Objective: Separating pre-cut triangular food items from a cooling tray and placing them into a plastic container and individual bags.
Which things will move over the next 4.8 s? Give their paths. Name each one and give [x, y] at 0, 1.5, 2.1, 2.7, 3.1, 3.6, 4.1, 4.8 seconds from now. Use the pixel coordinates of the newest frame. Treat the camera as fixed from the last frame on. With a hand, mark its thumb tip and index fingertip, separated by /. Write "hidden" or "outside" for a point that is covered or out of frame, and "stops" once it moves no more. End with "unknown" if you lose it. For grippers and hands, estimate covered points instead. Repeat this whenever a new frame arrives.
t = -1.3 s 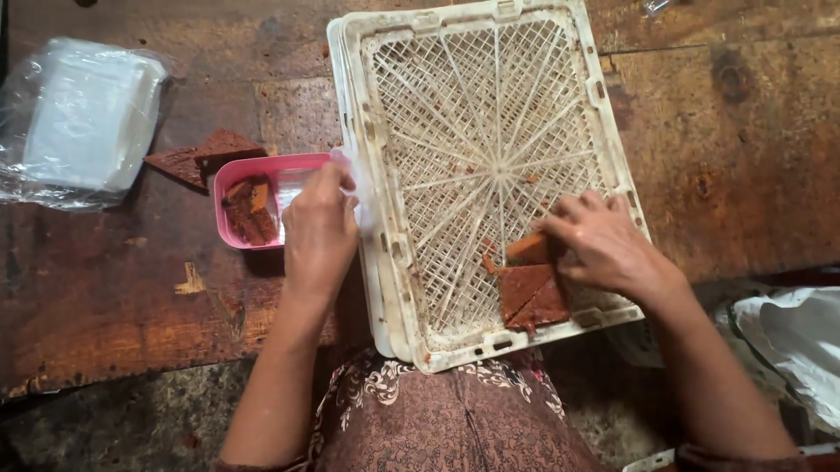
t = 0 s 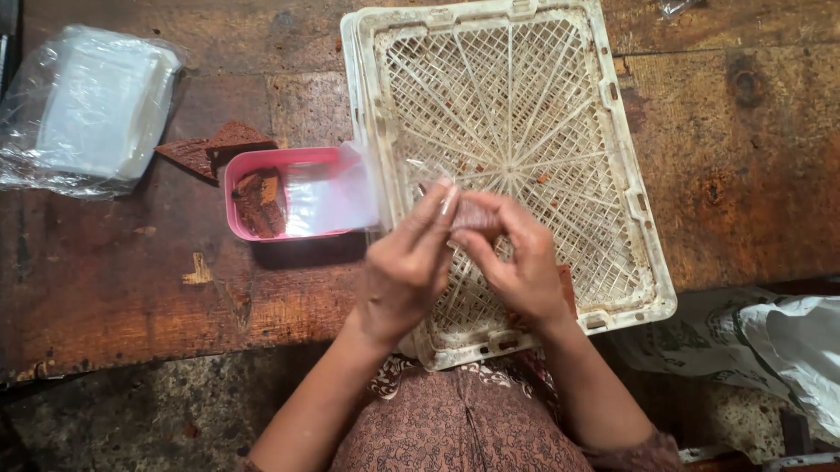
triangular brown cake slice: [527, 284] [527, 284] [493, 169] [510, 162] [481, 164] hidden hidden hidden
triangular brown cake slice: [566, 288] [566, 288] [486, 193] [491, 195] [495, 196] [498, 198] [485, 218] hidden
small clear plastic bag: hidden hidden [352, 173] [389, 152] [497, 185] hidden hidden hidden
small clear plastic bag: hidden hidden hidden hidden hidden [356, 168] [390, 142] hidden
left hand: [440, 227]/[460, 194] [369, 184]/[324, 134] [341, 193]/[355, 177] [395, 205]/[412, 150] [501, 251]/[558, 224] [362, 191]/[359, 184] [402, 207]/[417, 158] [436, 275]/[448, 243]
right hand: [463, 218]/[474, 183] [568, 279]/[555, 162] [503, 186]/[507, 177] [530, 199]/[515, 154] [482, 203]/[488, 172] [506, 215]/[527, 202] [526, 242]/[501, 217] [734, 46]/outside

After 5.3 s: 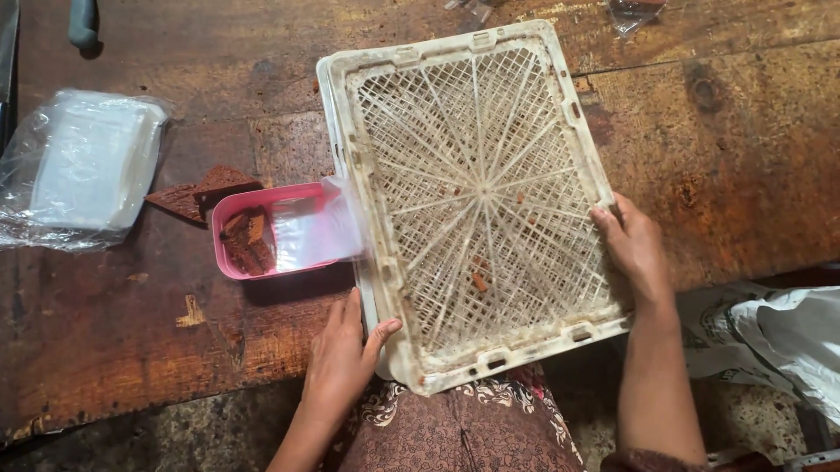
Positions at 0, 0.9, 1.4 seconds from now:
left hand: [397, 321]/[358, 286] [389, 317]/[352, 289] [387, 354]/[368, 340]

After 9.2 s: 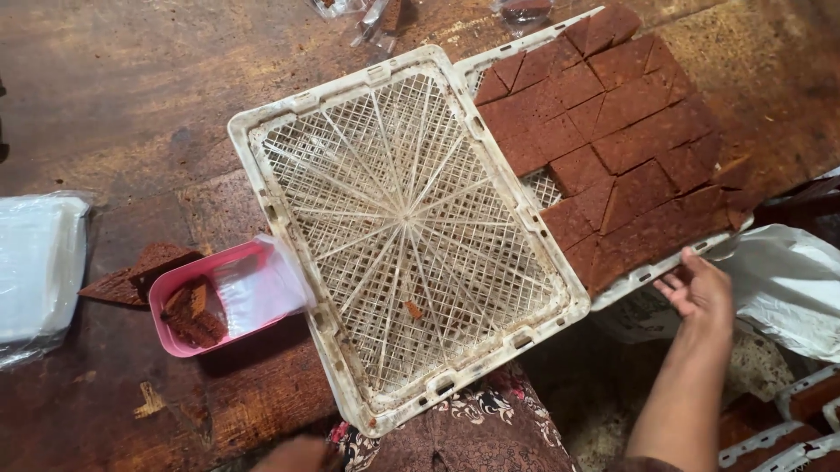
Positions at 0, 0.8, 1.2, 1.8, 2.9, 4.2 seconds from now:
white tray of sliced brown cake: [606, 151] [620, 146] [628, 138] [634, 143] [453, 208] [383, 230]
left hand: [371, 439]/[352, 455] [576, 276]/[551, 248] [578, 193]/[570, 194] [576, 173]/[570, 168] [328, 283]/[323, 279] unknown
right hand: [678, 253]/[685, 255] [741, 214]/[744, 220] [745, 220]/[750, 217] [757, 214]/[738, 200] [592, 296]/[587, 264] [492, 212]/[522, 187]

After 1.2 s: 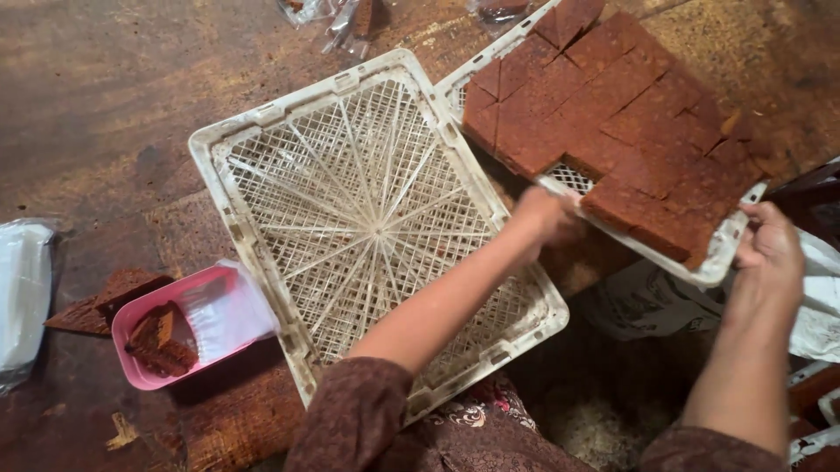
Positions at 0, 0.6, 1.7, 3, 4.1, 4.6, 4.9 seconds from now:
white tray of sliced brown cake: [610, 134] [614, 140] [432, 213] [355, 241] stops
triangular brown cake slice: hidden hidden hidden [480, 201] [384, 268] [344, 283] [297, 282]
small clear plastic bag: hidden hidden hidden hidden [228, 280] [209, 290] [218, 265]
left hand: [560, 193]/[553, 194] [554, 174]/[548, 169] [300, 299]/[297, 294] unknown
right hand: [735, 212]/[740, 209] [745, 208]/[726, 193] [581, 296]/[576, 263] [466, 219]/[496, 192] [393, 289]/[395, 261] [356, 311]/[343, 274] [298, 296]/[286, 261]

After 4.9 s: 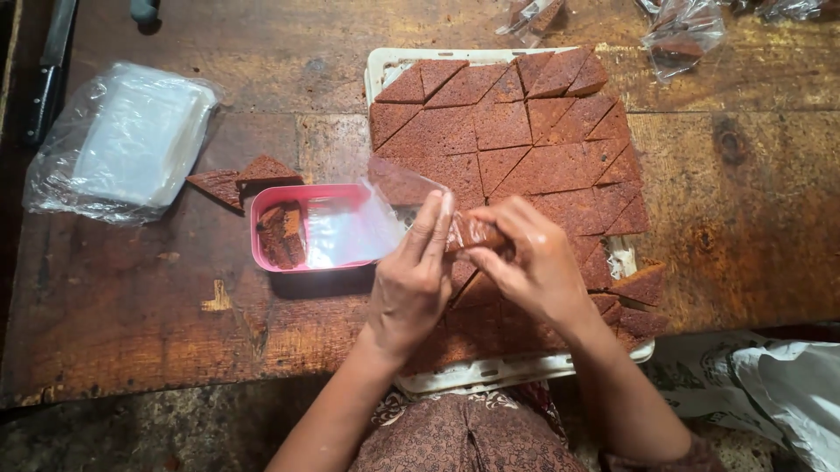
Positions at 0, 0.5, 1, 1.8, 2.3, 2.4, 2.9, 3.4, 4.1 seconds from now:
triangular brown cake slice: [472, 232] [459, 214] hidden hidden hidden hidden hidden hidden hidden
triangular brown cake slice: [403, 87] [403, 87] [403, 87] [457, 180] [462, 260] [468, 252] [420, 224] [458, 213] hidden
triangular brown cake slice: [440, 73] [440, 73] [440, 73] [440, 73] [440, 73] [440, 73] [440, 73] [440, 73] [443, 100]
small clear plastic bag: [412, 190] [421, 190] [511, 3] hidden hidden hidden hidden hidden hidden
small clear plastic bag: hidden hidden hidden [373, 218] [395, 186] [416, 182] [392, 174] [456, 183] hidden
left hand: [441, 245]/[454, 204] [433, 247]/[450, 193] [370, 209]/[370, 172] [367, 227]/[354, 217] [423, 251]/[435, 197] [448, 263]/[462, 196] [407, 241]/[414, 153] [400, 225]/[420, 182] [357, 232]/[373, 195]
right hand: [468, 245]/[470, 210] [453, 225]/[457, 215] [524, 19]/[519, 17] [478, 190]/[453, 170] [464, 285]/[456, 236] [451, 269]/[459, 220] [435, 234]/[438, 204] [467, 116]/[467, 114] [469, 118]/[447, 109]

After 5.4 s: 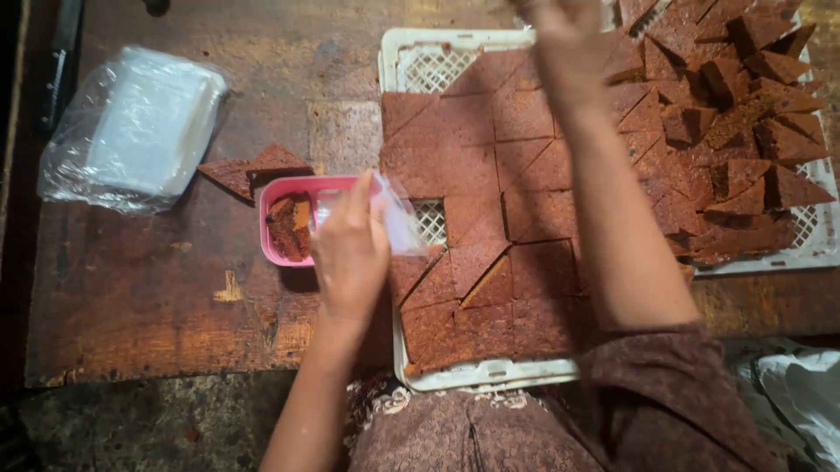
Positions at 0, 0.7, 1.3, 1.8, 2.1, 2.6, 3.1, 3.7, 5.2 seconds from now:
triangular brown cake slice: [402, 110] [446, 209] hidden hidden hidden hidden hidden hidden hidden
triangular brown cake slice: [421, 130] [421, 130] [421, 130] [466, 148] [473, 218] [466, 175] hidden hidden hidden
triangular brown cake slice: [474, 77] [474, 77] [474, 77] [474, 77] [474, 77] [474, 77] [468, 61] [547, 275] hidden
small clear plastic bag: hidden hidden hidden [380, 216] [426, 194] [454, 175] hidden hidden hidden
left hand: [393, 214]/[371, 174] [399, 224]/[396, 180] [400, 229]/[371, 187] [365, 232]/[381, 197] [448, 249]/[452, 190] [424, 248]/[451, 201] [388, 221]/[387, 219] [365, 250]/[388, 246] [400, 214]/[382, 217]
right hand: [493, 57]/[453, 18] [467, 225]/[453, 209] [482, 99]/[475, 85] [493, 183]/[492, 166] [466, 225]/[483, 201] [482, 93]/[490, 92] [491, 81]/[492, 59] [562, 299]/[563, 273] [661, 303]/[667, 289]

